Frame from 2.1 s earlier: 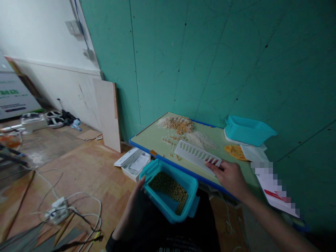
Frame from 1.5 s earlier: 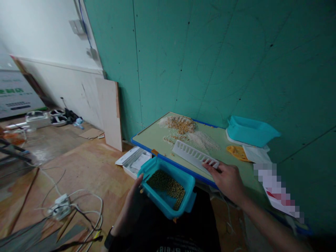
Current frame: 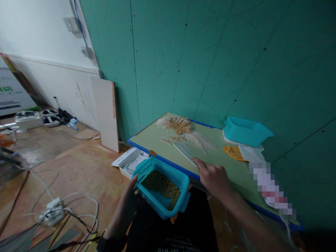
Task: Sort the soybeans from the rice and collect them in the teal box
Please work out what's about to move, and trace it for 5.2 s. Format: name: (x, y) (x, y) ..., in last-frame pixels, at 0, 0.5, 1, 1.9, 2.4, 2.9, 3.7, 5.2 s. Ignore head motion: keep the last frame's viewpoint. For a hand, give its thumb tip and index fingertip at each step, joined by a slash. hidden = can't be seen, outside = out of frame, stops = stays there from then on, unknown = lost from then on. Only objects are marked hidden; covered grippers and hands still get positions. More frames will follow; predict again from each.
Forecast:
white slotted plastic scraper: (185, 153) (195, 132) (198, 138) (189, 134) (186, 133) (182, 135) (180, 138) (176, 142)
left hand: (140, 177)/(145, 175) (141, 177)/(145, 174) (138, 176)/(143, 177) (137, 176)/(141, 178) (134, 177)/(139, 176) (137, 178)/(140, 177) (136, 180)/(137, 175) (136, 185)/(135, 176)
right hand: (203, 166)/(193, 159) (201, 136)/(203, 138) (204, 140)/(205, 144) (194, 135)/(195, 136) (192, 135)/(193, 134) (189, 135)/(190, 134) (186, 138)/(187, 137) (183, 141)/(183, 141)

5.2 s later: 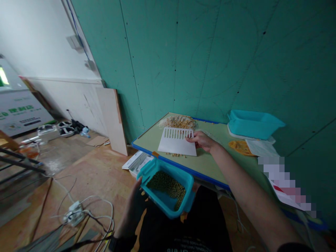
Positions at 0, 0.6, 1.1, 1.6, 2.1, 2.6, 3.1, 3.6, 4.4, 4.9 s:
teal plastic box with soybeans: (166, 187) (167, 187) (170, 188) (171, 188) (169, 187) (157, 182) (159, 183) (159, 184) stops
white slotted plastic scraper: (178, 141) (178, 143) (178, 143) (181, 148) (184, 136) (172, 137) (171, 137) (167, 141) stops
left hand: (142, 186)/(141, 177) (142, 185)/(142, 177) (147, 178)/(154, 178) (149, 178)/(155, 176) (145, 175)/(152, 173) (134, 175)/(141, 175) (135, 177)/(141, 173) (135, 178)/(142, 174) (137, 175)/(145, 176) (138, 175)/(146, 178)
right hand: (184, 140)/(184, 139) (183, 142)/(184, 141) (185, 142)/(185, 141) (189, 153)/(190, 154) (190, 140)/(190, 140) (176, 140)/(179, 140) (177, 138)/(179, 139) (174, 140)/(176, 141) stops

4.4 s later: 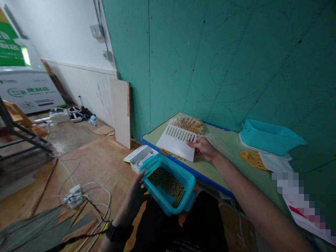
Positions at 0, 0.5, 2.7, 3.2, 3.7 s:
teal plastic box with soybeans: (167, 183) (168, 184) (171, 188) stops
white slotted plastic scraper: (177, 142) (178, 141) (167, 148) (182, 152) (192, 152)
left hand: (145, 170)/(151, 173) (145, 170)/(152, 175) (150, 174)/(155, 173) (151, 173)/(157, 176) (152, 175)/(157, 174)
right hand: (186, 143)/(186, 144) (186, 142)/(187, 143) (180, 162)/(176, 159) (199, 169)/(192, 166) (209, 166)/(204, 164)

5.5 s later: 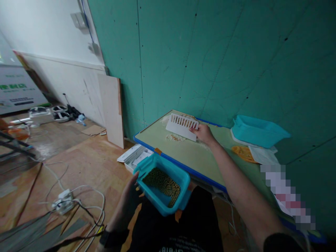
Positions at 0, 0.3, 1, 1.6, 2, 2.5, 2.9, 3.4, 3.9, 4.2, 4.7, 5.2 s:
white slotted plastic scraper: hidden (179, 129) (177, 130) (175, 131) (173, 133) (172, 135) (171, 135) (172, 135) (171, 137) (172, 137) (172, 138) (172, 140)

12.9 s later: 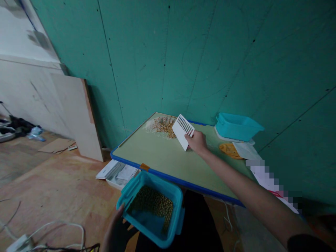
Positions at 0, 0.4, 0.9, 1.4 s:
teal plastic box with soybeans: (151, 208) (139, 201) (140, 199) (140, 195)
white slotted plastic scraper: (183, 132) (181, 133) (175, 131) (171, 131)
left hand: (125, 205)/(129, 199) (112, 198)/(118, 192) (113, 190)/(119, 185) (111, 190)/(115, 182)
right hand: (186, 135)/(185, 135) (186, 137)/(185, 138) (182, 135)/(182, 137) (177, 135)/(179, 136)

